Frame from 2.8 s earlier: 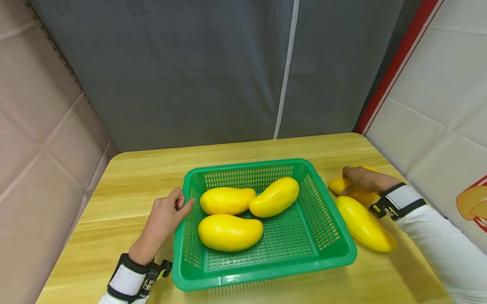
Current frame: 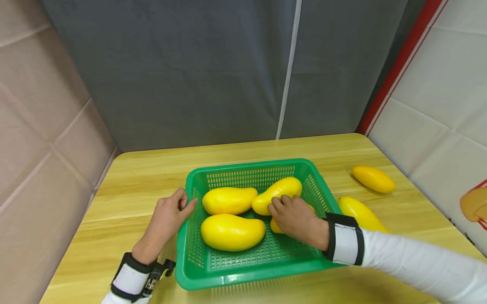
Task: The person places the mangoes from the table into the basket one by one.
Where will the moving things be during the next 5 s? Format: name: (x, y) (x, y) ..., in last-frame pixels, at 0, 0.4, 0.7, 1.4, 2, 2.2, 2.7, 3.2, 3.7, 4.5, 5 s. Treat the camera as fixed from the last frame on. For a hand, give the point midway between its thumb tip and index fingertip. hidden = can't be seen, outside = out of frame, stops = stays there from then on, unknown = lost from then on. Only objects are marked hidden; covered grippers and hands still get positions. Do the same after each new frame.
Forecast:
right hand: (278, 214) (286, 215) (287, 216) (285, 214) (288, 215) (290, 217) (292, 218) (290, 213) (291, 224) (294, 217) (327, 192)

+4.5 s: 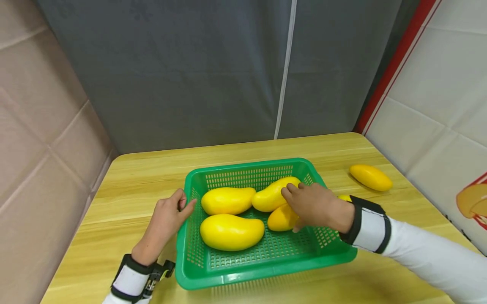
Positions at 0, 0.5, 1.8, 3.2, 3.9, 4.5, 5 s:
long yellow mango: (346, 199) (346, 199) (366, 226) (285, 219) (239, 247) (238, 252) (237, 254)
right hand: (293, 216) (325, 191) (353, 213) (266, 216) (219, 245) (222, 253) (221, 259)

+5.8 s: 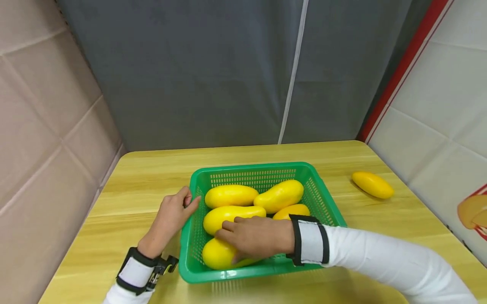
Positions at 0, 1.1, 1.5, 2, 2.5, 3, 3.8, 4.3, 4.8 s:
small orange-yellow mango: (373, 185) (373, 185) (373, 185) (373, 185) (372, 187) (371, 185) (333, 181) (307, 211) hidden
right hand: (224, 254) (345, 166) (368, 171) (376, 174) (372, 184) (367, 186) (325, 178) (299, 214) unknown

